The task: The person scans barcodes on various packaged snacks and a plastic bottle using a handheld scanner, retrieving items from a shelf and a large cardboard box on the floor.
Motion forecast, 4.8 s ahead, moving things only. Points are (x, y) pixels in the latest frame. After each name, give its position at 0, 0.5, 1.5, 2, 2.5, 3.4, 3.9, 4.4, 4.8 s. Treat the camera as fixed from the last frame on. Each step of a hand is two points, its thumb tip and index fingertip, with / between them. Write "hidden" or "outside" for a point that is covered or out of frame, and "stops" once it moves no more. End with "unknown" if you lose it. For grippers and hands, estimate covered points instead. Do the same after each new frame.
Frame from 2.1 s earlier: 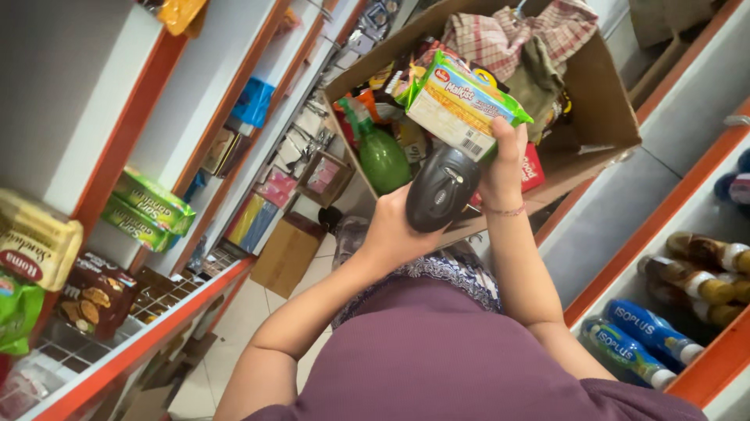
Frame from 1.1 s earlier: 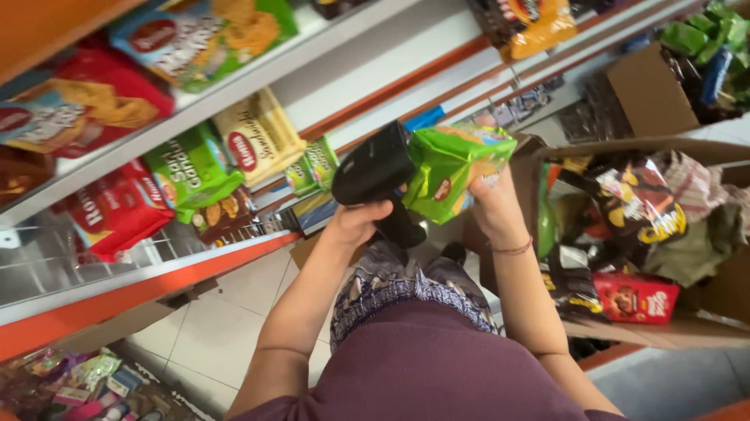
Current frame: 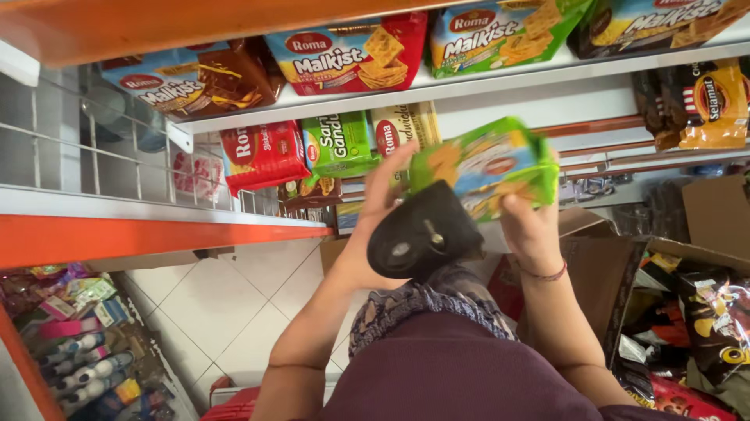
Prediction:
black handheld barcode scanner: (423, 233) (441, 203) (473, 183) (478, 170) (472, 156) (532, 273) (711, 371) outside (676, 315)
green Malkist cracker pack: (486, 171) (507, 102) (497, 85) (489, 83) (492, 84) (430, 81) stops
red checkered cloth: outside outside outside outside outside outside outside outside (731, 331)
left hand: (441, 257)/(439, 201) (459, 229)/(451, 171) (482, 209)/(460, 135) (487, 194)/(456, 123) (475, 176)/(455, 107) (536, 267)/(548, 241) (708, 393)/(719, 371) outside (685, 343)/(675, 318)
right hand: (505, 198)/(534, 135) (511, 155)/(565, 107) (516, 117)/(534, 113) (523, 100)/(551, 80) (527, 97)/(556, 75) (575, 225)/(610, 210) (724, 407)/outside (727, 371)/outside outside

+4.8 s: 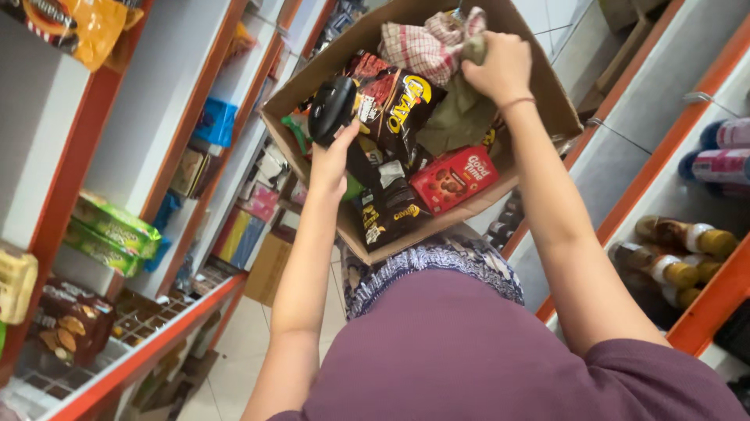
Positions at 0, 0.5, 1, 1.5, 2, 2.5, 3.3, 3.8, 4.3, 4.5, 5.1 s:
black handheld barcode scanner: (333, 110) (378, 130) (289, 124) (282, 131) (234, 164) (70, 232) outside (43, 199) (209, 134) (266, 104) (295, 86)
green spray bottle: (298, 131) (298, 131) (328, 159) (319, 139) (275, 130) (29, 139) outside outside stops
black Chitato chip bag: (393, 108) (393, 108) (393, 108) (393, 108) (393, 108) (393, 108) (393, 108) (393, 108) (393, 108) (393, 108) (348, 76)
red checkered cloth: (424, 47) (444, 130) (447, 100) stops
olive green cloth: (459, 111) (437, 195) (443, 164) stops
left hand: (358, 124)/(346, 107) (384, 160)/(366, 132) (315, 133)/(317, 137) (303, 144)/(309, 145) (259, 183)/(260, 179) (97, 218)/(76, 220) (25, 190)/outside (74, 195)/(61, 189) (231, 153)/(223, 139) (283, 130)/(268, 106) (307, 122)/(292, 81)
right hand: (468, 65)/(479, 43) (427, 191)/(419, 179) (335, 119)/(338, 108) (325, 117)/(331, 112) (380, 98)/(376, 89) (143, 106)/(137, 122) (61, 111)/(60, 127) (38, 132)/(40, 141) (296, 122)/(300, 100) (361, 116)/(376, 82) (353, 108)/(365, 79)

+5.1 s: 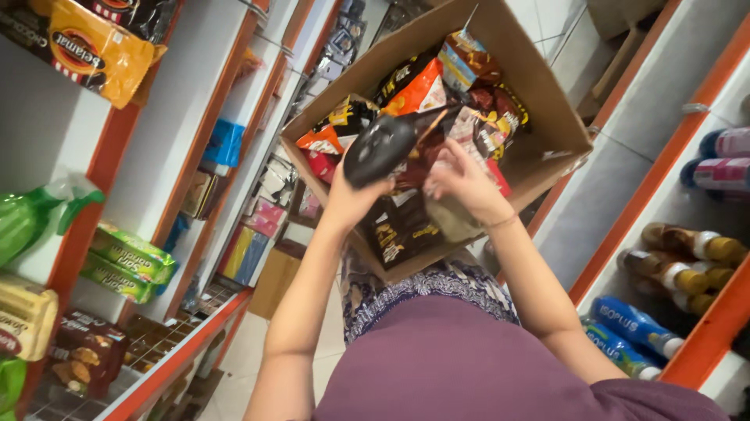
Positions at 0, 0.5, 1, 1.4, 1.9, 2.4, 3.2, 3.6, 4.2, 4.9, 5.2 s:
black handheld barcode scanner: (380, 151) (400, 255) (395, 193) (390, 185) (403, 199) (314, 290) outside outside hidden hidden hidden
black Chitato chip bag: (424, 138) (421, 160) (444, 123) (462, 87) (440, 86) (330, 168) (137, 381) outside hidden hidden hidden
left hand: (390, 186)/(376, 145) (390, 281)/(407, 242) (402, 224)/(401, 152) (398, 212)/(393, 183) (403, 224)/(396, 193) (334, 303)/(334, 242) outside outside unknown
right hand: (434, 172)/(437, 139) (451, 156)/(423, 159) (443, 159)/(448, 107) (466, 95)/(473, 69) (450, 90)/(458, 66) (416, 215)/(384, 169) (191, 347)/(171, 284) outside unknown

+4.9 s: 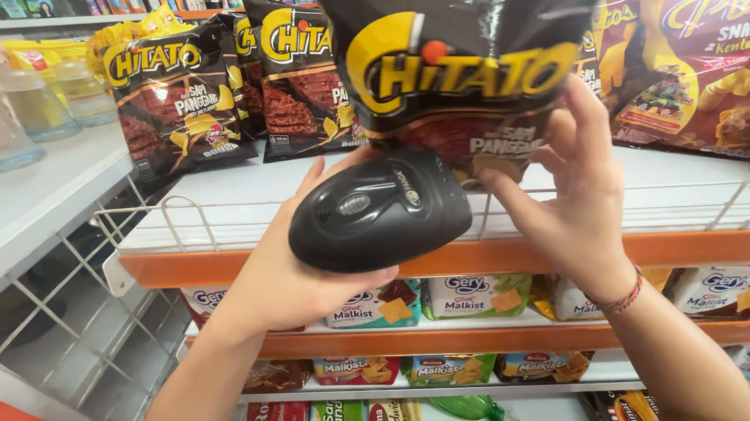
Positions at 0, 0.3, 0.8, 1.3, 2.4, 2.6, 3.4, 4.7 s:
black handheld barcode scanner: (380, 210) (391, 209) (395, 218) (353, 296) outside outside outside outside
black Chitato chip bag: (459, 84) (449, 90) (439, 105) (447, 134) hidden hidden hidden hidden
left hand: (397, 276)/(372, 146) (403, 273)/(377, 158) (398, 279)/(383, 170) (369, 373)/(391, 248) outside outside outside outside
right hand: (488, 172)/(562, 76) (487, 162)/(563, 68) (488, 185)/(495, 134) (529, 221)/(559, 166) outside outside outside outside

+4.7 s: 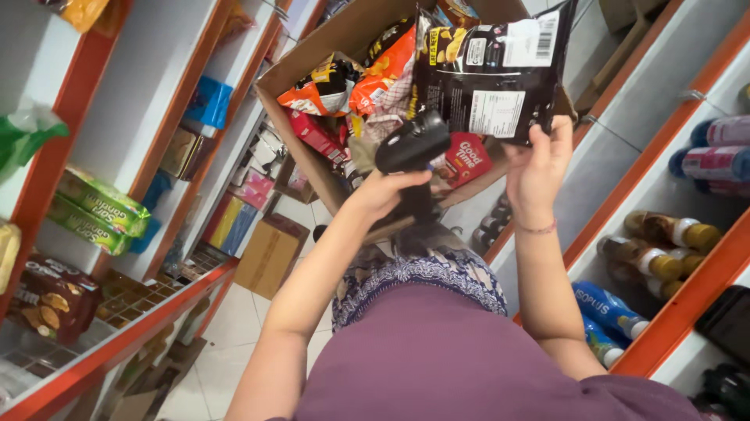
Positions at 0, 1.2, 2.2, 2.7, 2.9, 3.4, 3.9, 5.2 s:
black handheld barcode scanner: (412, 144) (356, 190) (311, 231) (249, 290) (163, 389) outside outside hidden
black Chitato chip bag: (490, 76) (384, 73) (347, 116) (319, 241) (243, 284) outside outside hidden
left hand: (430, 175)/(432, 148) (374, 215)/(367, 199) (346, 250)/(274, 186) (274, 331)/(263, 267) outside/(186, 329) outside outside unknown
right hand: (534, 129)/(542, 127) (403, 86)/(395, 69) (365, 162)/(404, 106) (341, 269)/(297, 206) (292, 289)/(254, 213) outside/(56, 393) outside unknown

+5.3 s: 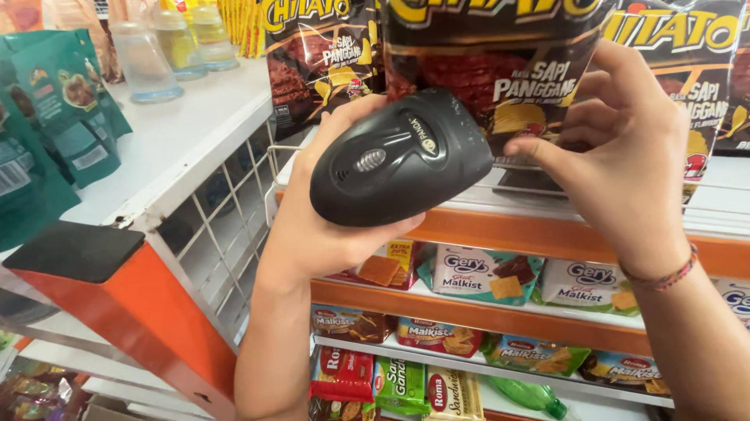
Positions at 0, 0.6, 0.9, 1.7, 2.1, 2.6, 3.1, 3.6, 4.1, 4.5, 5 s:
black handheld barcode scanner: (400, 158) (403, 139) (410, 147) (395, 135) (371, 234) outside outside outside outside outside outside
black Chitato chip bag: (492, 64) (523, 78) (500, 77) (507, 100) (541, 142) hidden hidden hidden hidden hidden hidden
left hand: (419, 222)/(388, 107) (426, 207)/(414, 140) (431, 208)/(417, 138) (416, 200)/(412, 150) (423, 285)/(418, 217) outside outside outside outside outside outside
right hand: (512, 142)/(566, 50) (541, 140)/(617, 50) (557, 152)/(597, 66) (564, 148)/(595, 92) (586, 278)/(632, 251) outside outside outside outside outside outside

